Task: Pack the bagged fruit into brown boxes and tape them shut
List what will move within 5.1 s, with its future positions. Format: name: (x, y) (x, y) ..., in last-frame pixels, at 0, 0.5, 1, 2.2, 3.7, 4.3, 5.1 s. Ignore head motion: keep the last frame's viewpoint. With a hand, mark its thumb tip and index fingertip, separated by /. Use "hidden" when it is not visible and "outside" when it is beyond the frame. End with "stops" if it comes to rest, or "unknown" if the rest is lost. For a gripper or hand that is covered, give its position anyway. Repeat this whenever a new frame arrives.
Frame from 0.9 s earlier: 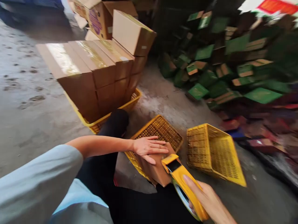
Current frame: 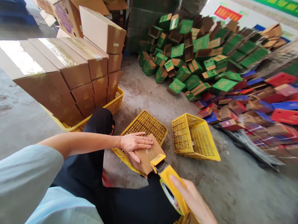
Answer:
small brown cardboard box: (147, 156) (148, 157) (148, 155) (143, 145) (141, 146) (139, 150) (139, 161)
yellow tape dispenser: (170, 185) (170, 186) (174, 195) (159, 166) (153, 170) (152, 174) (146, 160)
left hand: (138, 163)/(151, 147) (140, 174)/(158, 162) (141, 170)/(156, 160) (143, 157)/(157, 143) (151, 131)/(151, 123) (142, 126)/(138, 133) (133, 152)/(140, 143)
right hand: (169, 174)/(171, 187) (169, 176)/(171, 188) (173, 183)/(171, 194) (165, 164)/(155, 169) (156, 162)/(150, 170) (152, 167)/(151, 177) (145, 152)/(145, 161)

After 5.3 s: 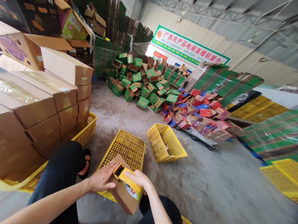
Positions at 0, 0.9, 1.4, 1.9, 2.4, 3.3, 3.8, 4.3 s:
small brown cardboard box: (123, 185) (121, 180) (121, 181) (120, 183) (122, 180) (122, 175) (124, 177) (125, 177)
yellow tape dispenser: (129, 180) (131, 183) (132, 185) (131, 189) (135, 192) (133, 187) (142, 200) (141, 203)
left hand: (114, 185)/(119, 165) (112, 185)/(117, 160) (111, 188)/(118, 163) (113, 193)/(122, 169) (114, 190)/(123, 168) (116, 181)/(123, 166) (118, 182)/(125, 168) (118, 183)/(125, 168)

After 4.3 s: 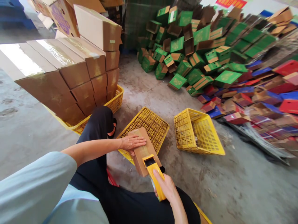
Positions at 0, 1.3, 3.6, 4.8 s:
small brown cardboard box: (144, 151) (140, 139) (141, 142) (142, 147)
yellow tape dispenser: (156, 178) (149, 161) hidden (155, 190)
left hand: (137, 154)/(145, 144) (140, 146)/(148, 143) (141, 127)/(136, 122) (140, 126)/(137, 128)
right hand: (154, 168)/(154, 178) (148, 155)/(147, 163) unknown

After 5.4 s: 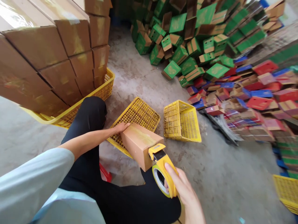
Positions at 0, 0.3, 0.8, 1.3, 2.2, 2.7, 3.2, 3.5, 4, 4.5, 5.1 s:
small brown cardboard box: (141, 145) (139, 140) (138, 141) (144, 146) (143, 138) (140, 134) (141, 136) (140, 134) (140, 134) (140, 137) (137, 136)
yellow tape dispenser: (163, 170) (159, 154) (159, 151) (162, 163) (158, 155) (154, 151) (154, 156) (154, 154) (155, 157) (155, 161) (152, 157)
left hand: (131, 123)/(129, 128) (142, 121)/(147, 118) (144, 140)/(154, 127) (143, 151)/(152, 139) (139, 143)/(149, 133) (134, 141)/(144, 130) (137, 140)/(145, 132) (140, 144)/(148, 132) stops
right hand: (164, 162)/(164, 174) (158, 145)/(160, 157) (158, 140)/(158, 153) (162, 155)/(161, 164) (157, 147)/(157, 157) (154, 144)/(153, 153) (154, 149)/(152, 157) (152, 146)/(151, 154) (154, 148)/(154, 158) (153, 150)/(153, 160) (152, 149)/(151, 158)

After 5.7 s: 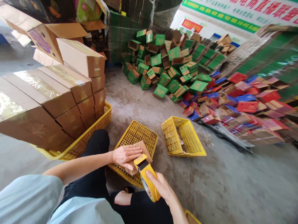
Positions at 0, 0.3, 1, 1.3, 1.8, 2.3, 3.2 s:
yellow tape dispenser: (148, 178) (148, 178) (152, 183) (152, 188) (155, 194) (156, 200) (149, 190)
left hand: (132, 172)/(141, 155) (130, 172)/(141, 155) (134, 172)/(143, 157) (136, 180)/(146, 165) (135, 178)/(146, 163) (133, 180)/(145, 167) (138, 145)/(136, 147)
right hand: (146, 170)/(146, 179) (147, 169)/(146, 179) (151, 177)/(149, 187) (150, 178)/(149, 188) (154, 187)/(152, 197) (155, 192)/(152, 201) (148, 178)/(148, 189)

